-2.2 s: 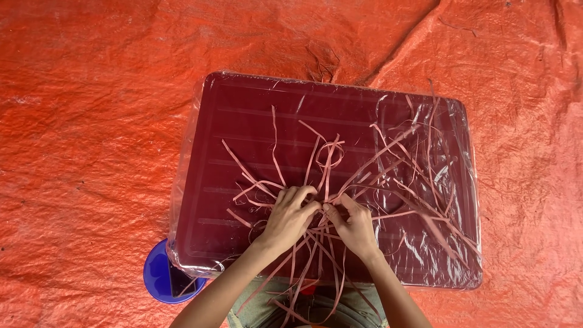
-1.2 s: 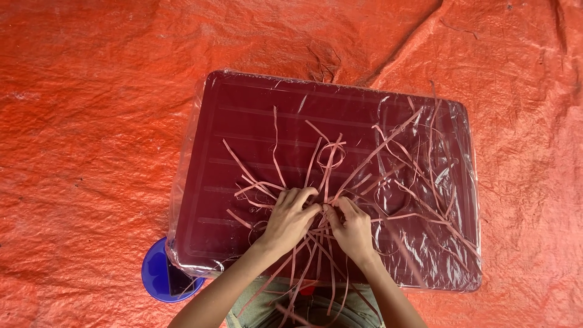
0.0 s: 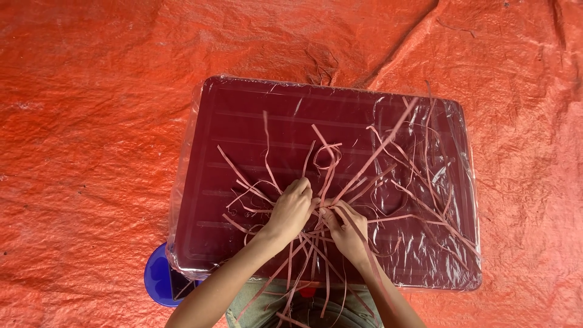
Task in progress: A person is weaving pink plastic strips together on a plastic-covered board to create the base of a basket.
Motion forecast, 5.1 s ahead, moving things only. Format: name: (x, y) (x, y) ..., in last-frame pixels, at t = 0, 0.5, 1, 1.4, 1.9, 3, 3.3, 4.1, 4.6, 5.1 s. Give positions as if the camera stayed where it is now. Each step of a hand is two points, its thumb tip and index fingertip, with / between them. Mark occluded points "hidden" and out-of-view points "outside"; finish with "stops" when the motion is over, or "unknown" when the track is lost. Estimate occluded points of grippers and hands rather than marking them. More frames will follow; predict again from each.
left hand: (316, 201)/(307, 203) (306, 208)/(325, 202) (315, 213)/(334, 203) (315, 207)/(315, 203) (309, 212)/(320, 208) (313, 216)/(331, 209) (311, 217)/(329, 213) (316, 217)/(325, 214) (319, 214)/(327, 210) (316, 212)/(332, 205)
right hand: (319, 208)/(319, 209) (324, 212)/(323, 208) (322, 213)/(320, 210) (323, 213)/(321, 211) (322, 211)/(328, 212) (327, 218)/(325, 217) (331, 220)/(324, 220) (325, 216)/(330, 210) (339, 224)/(340, 215) (333, 237)/(335, 231)

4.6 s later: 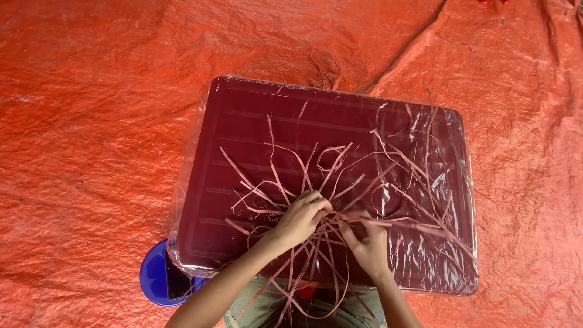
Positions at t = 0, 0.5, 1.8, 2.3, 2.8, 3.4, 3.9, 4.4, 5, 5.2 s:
woven pink strip basket base: (312, 220) (313, 222) (316, 225) (315, 225) (314, 227) (312, 227) (312, 226) (317, 230) (326, 223) (324, 224)
left hand: (322, 215)/(330, 212) (318, 214)/(335, 207) (328, 230)/(336, 238) (333, 239)/(333, 232) (335, 238)/(330, 232) (315, 240)/(324, 227) (309, 239)/(327, 227) (315, 258)/(329, 232) (318, 223)/(332, 206) (319, 225)/(339, 209)
right hand: (342, 226)/(342, 217) (335, 238)/(338, 231) (341, 249)/(335, 243) (336, 250)/(334, 245) (342, 228)/(340, 221) (337, 218)/(339, 211) (368, 216)/(374, 214) (334, 232)/(332, 220) (361, 221)/(358, 212) (359, 218)/(356, 208)

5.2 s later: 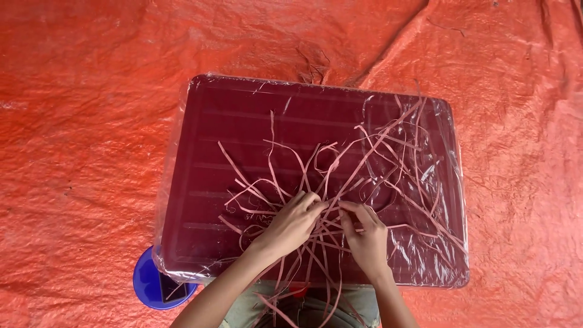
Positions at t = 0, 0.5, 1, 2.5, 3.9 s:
left hand: (305, 223)/(324, 206) (310, 216)/(324, 212) (317, 230)/(322, 211) (295, 233)/(292, 207) (293, 254)/(294, 224)
right hand: (344, 214)/(341, 204) (336, 206)/(338, 195) (340, 213)/(340, 205) (319, 228)/(321, 212) (319, 244)/(315, 217)

